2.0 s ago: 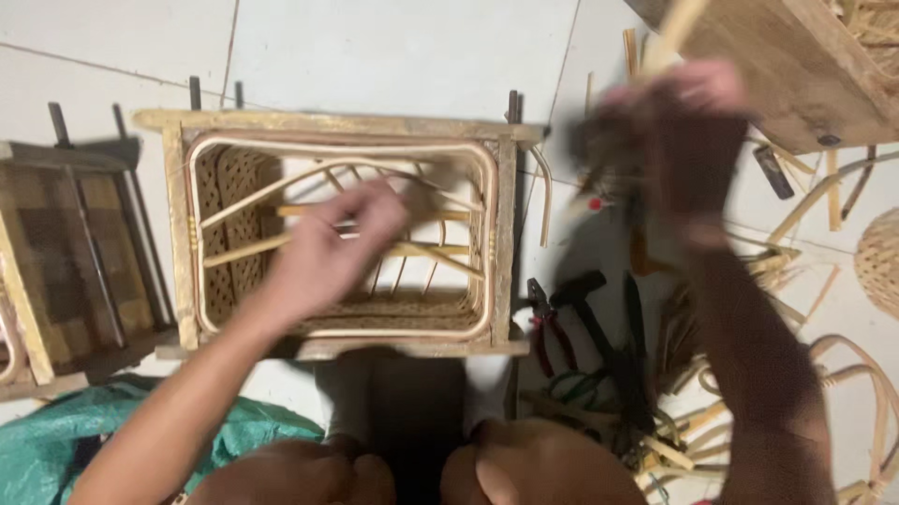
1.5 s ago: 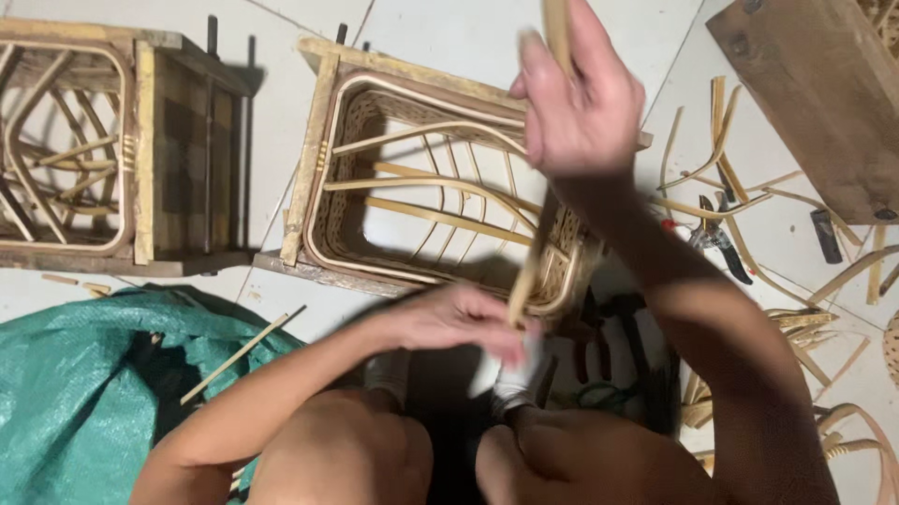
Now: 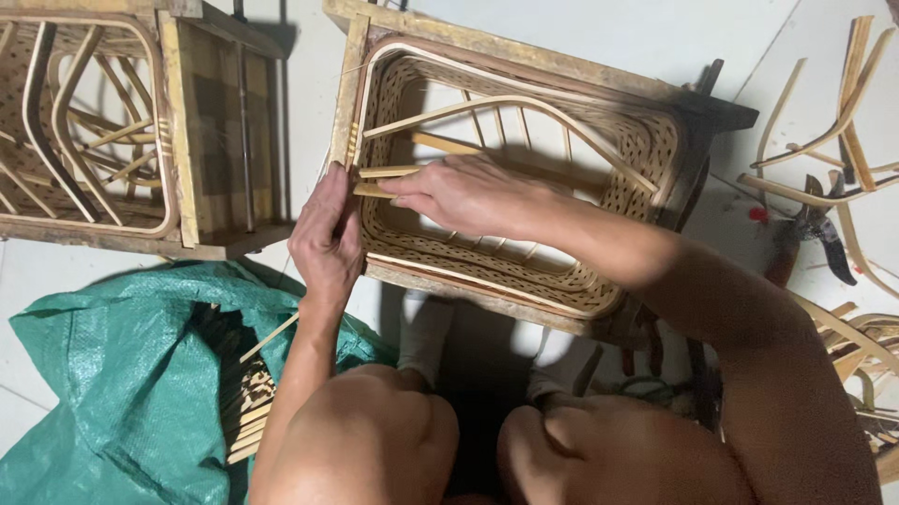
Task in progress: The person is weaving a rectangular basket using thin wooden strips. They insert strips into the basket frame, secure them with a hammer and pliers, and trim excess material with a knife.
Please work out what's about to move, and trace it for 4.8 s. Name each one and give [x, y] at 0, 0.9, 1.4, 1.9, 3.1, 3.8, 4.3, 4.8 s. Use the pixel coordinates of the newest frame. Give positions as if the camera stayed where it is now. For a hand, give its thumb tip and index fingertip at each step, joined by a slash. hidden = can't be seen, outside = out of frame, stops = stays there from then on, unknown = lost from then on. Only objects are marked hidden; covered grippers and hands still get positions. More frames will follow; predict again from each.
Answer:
rectangular woven basket in wooden mold: [517, 175] [514, 176] [545, 182] [526, 168] [593, 161] [527, 171] [505, 174] [558, 176]
long bamboo strip: [471, 199] [512, 185] [592, 208] [589, 196] stops
thin bamboo strip: hidden hidden hidden hidden hidden [773, 237] [758, 228] [734, 224]
left hand: [350, 206]/[347, 169] [389, 220]/[339, 166] [646, 127]/[610, 51] [625, 122]/[570, 87] [663, 203]/[673, 116] [573, 320]/[584, 271] [547, 311]/[564, 282] [658, 151]/[638, 116]
right hand: [406, 206]/[391, 193] [458, 201]/[456, 149] [682, 224]/[686, 209] [772, 91]/[787, 76] [806, 125]/[808, 113] [756, 125]/[754, 92] [723, 135]/[724, 107] [685, 132]/[687, 105]

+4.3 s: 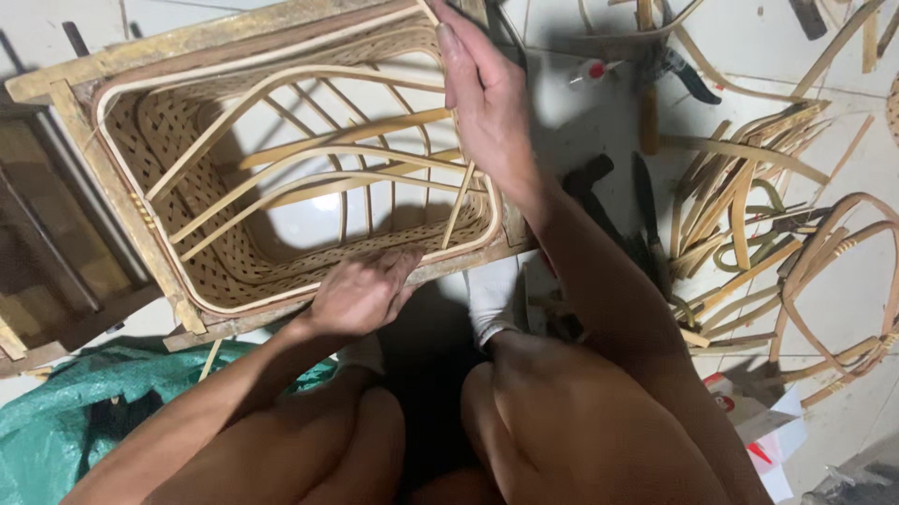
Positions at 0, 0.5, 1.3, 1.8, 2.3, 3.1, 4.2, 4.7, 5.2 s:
rectangular woven basket in wooden mold: [298, 171] [294, 170] [289, 174] [301, 165] [305, 158] [305, 158] [295, 175] [290, 199] [331, 134]
thin bamboo strip: [469, 157] [448, 163] [451, 151] [458, 117] stops
thin bamboo strip: hidden hidden hidden hidden hidden [411, 152] [405, 160] [438, 99] [438, 99]
left hand: [406, 290]/[413, 253] [383, 96]/[350, 63] [364, 56]/[291, 38] [326, 67]/[251, 61] [354, 235]/[348, 213] [356, 216]/[326, 139] [332, 71]/[298, 11] [269, 359]/[293, 290] [349, 272]/[357, 251]
right hand: [446, 47]/[438, 11] [409, 60]/[404, 25] [405, 68]/[397, 38] outside unknown

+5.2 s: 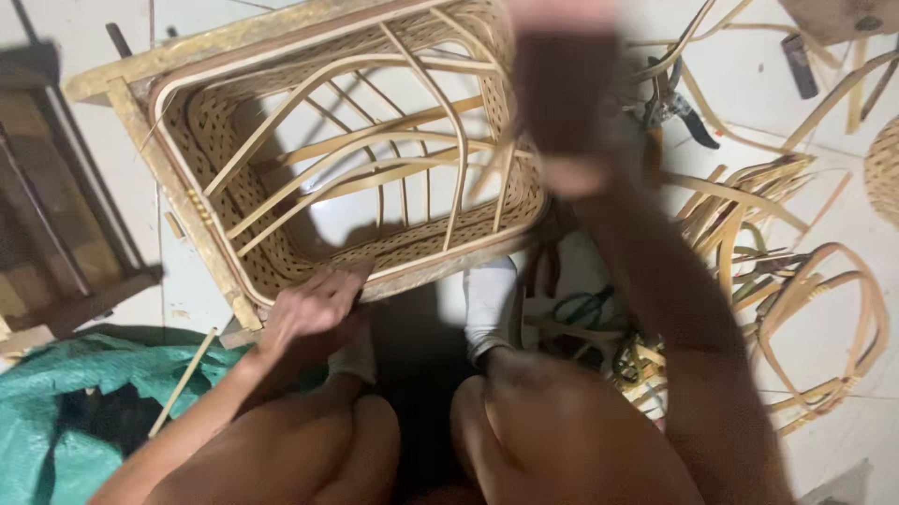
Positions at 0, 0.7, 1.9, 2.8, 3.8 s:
rectangular woven basket in wooden mold: [344, 147] [368, 150] [395, 159] [357, 151] [381, 153]
wider yellowish bamboo strip: [508, 140] [410, 119] [401, 135] stops
left hand: [346, 283]/[357, 263] [368, 289]/[380, 263] [312, 93]/[342, 27] [303, 302]/[322, 272] [270, 100]/[279, 42]
right hand: outside [386, 101]/[379, 57] [511, 21]/[505, 17] unknown

